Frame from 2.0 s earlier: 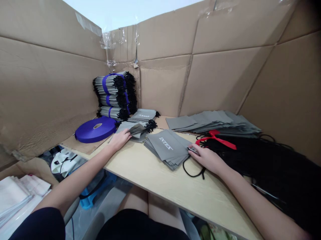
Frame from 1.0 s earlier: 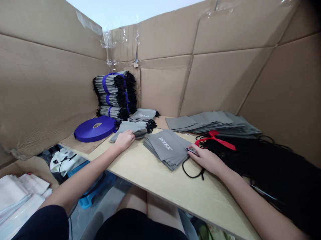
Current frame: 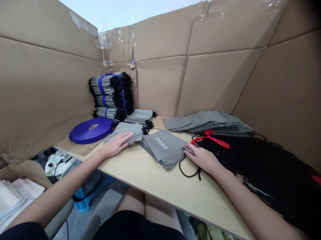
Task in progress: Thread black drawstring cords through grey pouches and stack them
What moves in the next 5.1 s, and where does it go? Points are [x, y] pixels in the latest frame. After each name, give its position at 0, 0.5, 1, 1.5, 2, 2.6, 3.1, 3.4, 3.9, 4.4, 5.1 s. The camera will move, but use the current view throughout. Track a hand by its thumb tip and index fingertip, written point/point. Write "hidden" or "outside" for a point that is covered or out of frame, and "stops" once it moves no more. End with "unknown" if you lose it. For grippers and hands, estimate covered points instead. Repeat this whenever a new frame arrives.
left hand: [128, 143]/[133, 133] [121, 147]/[127, 140] [113, 131]/[117, 125] [127, 144]/[132, 133] [120, 137]/[132, 133] [121, 135]/[125, 135] [120, 137]/[126, 127] [124, 139]/[123, 132] [119, 137]/[123, 131] [123, 138]/[125, 135] [124, 141]/[128, 137]
right hand: [187, 151]/[186, 149] [185, 144]/[187, 140] [138, 143]/[139, 141] [139, 133]/[138, 130] [129, 146]/[132, 137] [129, 142]/[135, 135] [131, 143]/[131, 140] [131, 143]/[132, 141] [132, 140]/[135, 141] [135, 131]/[135, 133] [134, 136]/[134, 137]

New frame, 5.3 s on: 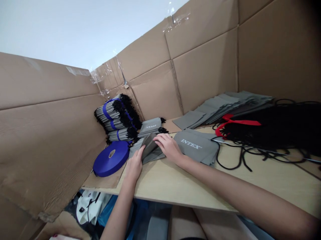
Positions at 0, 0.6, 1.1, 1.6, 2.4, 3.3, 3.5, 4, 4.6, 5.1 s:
stack of grey pouches with drawstrings: [146, 147] [145, 146] [147, 146] [145, 146] [146, 146] [147, 146] [147, 145] [147, 145] [142, 138] [144, 142]
left hand: [139, 157]/[145, 146] [147, 158]/[148, 155] [145, 160]/[152, 154] [144, 156]/[144, 156] [146, 156]/[145, 156] [151, 158]/[147, 157] [148, 157]/[146, 157] [154, 158]/[150, 154] [137, 151]/[137, 149] [132, 146]/[127, 142]
right hand: [156, 143]/[153, 141] [154, 148]/[154, 147] [159, 153]/[161, 152] [162, 155]/[158, 150] [160, 158]/[157, 150] [157, 152]/[158, 151] [158, 155]/[156, 151] [158, 149]/[157, 149] [155, 165]/[157, 163] [158, 140]/[164, 121]

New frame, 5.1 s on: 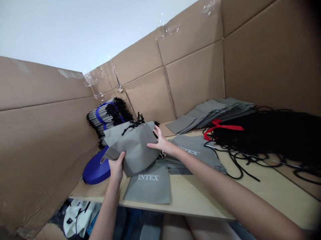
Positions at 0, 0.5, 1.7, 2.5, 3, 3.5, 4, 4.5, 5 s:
stack of grey pouches with drawstrings: [134, 147] [133, 149] [133, 159] [136, 149] [144, 152] stops
single grey pouch with drawstring: [148, 183] [148, 183] [148, 183] [144, 203] [141, 205] [133, 169] [128, 145] [141, 155] [142, 151]
stack of grey INTEX pouches without cords: [196, 154] [196, 154] [196, 154] [196, 154] [196, 154] [196, 154] [196, 154] [186, 156] [191, 184]
left hand: [123, 151]/[118, 147] [121, 155]/[103, 147] [125, 162]/[120, 157] [139, 159]/[139, 160] [140, 164]/[146, 160] [129, 167]/[133, 156] [122, 155]/[122, 146] [151, 169]/[148, 155] [155, 169]/[153, 152]
right hand: [148, 145]/[155, 126] [149, 152]/[148, 134] [144, 152]/[142, 136] [160, 219]/[147, 219] [169, 230]/[149, 181] unknown

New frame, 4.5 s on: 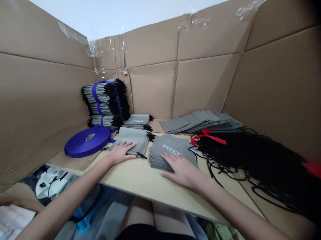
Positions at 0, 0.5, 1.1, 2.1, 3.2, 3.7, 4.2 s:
stack of grey INTEX pouches without cords: [172, 153] [169, 178] [174, 163] [171, 148] [173, 151] stops
left hand: [135, 157]/[136, 145] [139, 158]/[142, 143] [164, 186]/[169, 173] [165, 154]/[176, 152] [172, 156]/[180, 153] [170, 155]/[179, 153] [168, 151]/[176, 144]
right hand: [163, 176]/[162, 157] [195, 186]/[184, 191] [177, 146]/[170, 151] [178, 162]/[174, 160] [190, 152]/[184, 148] [185, 163]/[178, 162] [190, 163]/[181, 158]

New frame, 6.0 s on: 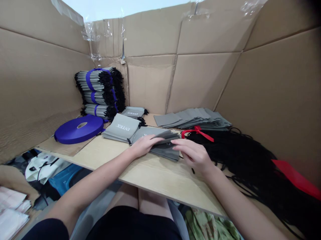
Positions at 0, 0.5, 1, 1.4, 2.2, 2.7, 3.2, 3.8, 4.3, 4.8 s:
black drawstring cord: [192, 169] [192, 169] [192, 169] [192, 169] [192, 169] [192, 169] [192, 169] [186, 154] [187, 146] [187, 146]
left hand: [156, 142]/[166, 140] [158, 147]/[166, 146] [156, 145]/[168, 145] [160, 151]/[165, 146] [158, 145]/[164, 143] [159, 149]/[165, 145] [160, 151]/[164, 145] [158, 143]/[164, 141] [160, 148]/[167, 147] [160, 147]/[166, 145]
right hand: [179, 149]/[170, 148] [176, 149]/[173, 150] [173, 159]/[169, 153] [176, 149]/[175, 151] [178, 155]/[172, 152] [174, 158]/[167, 148] [176, 149]/[175, 152] [185, 139]/[182, 140] [170, 154]/[168, 147] [172, 153]/[168, 147]

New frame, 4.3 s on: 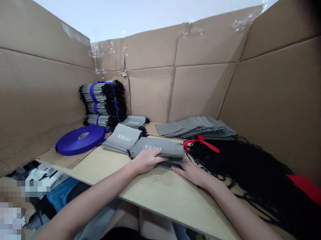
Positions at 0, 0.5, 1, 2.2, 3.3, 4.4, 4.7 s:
black drawstring cord: [190, 157] [190, 157] [190, 172] [196, 186] [196, 146] [178, 170] [173, 175]
metal threading needle: hidden hidden hidden hidden [206, 127] [175, 149] [175, 169]
left hand: [161, 160]/[168, 159] [161, 159]/[167, 157] [160, 155]/[165, 150] [159, 155]/[165, 153] [162, 164]/[166, 153] [167, 148]/[171, 152] [160, 154]/[165, 157]
right hand: [172, 167]/[170, 159] [174, 166]/[170, 159] [185, 164]/[180, 162] [173, 173]/[168, 161] [207, 130]/[205, 130] [178, 150]/[177, 148] [173, 177]/[172, 169]

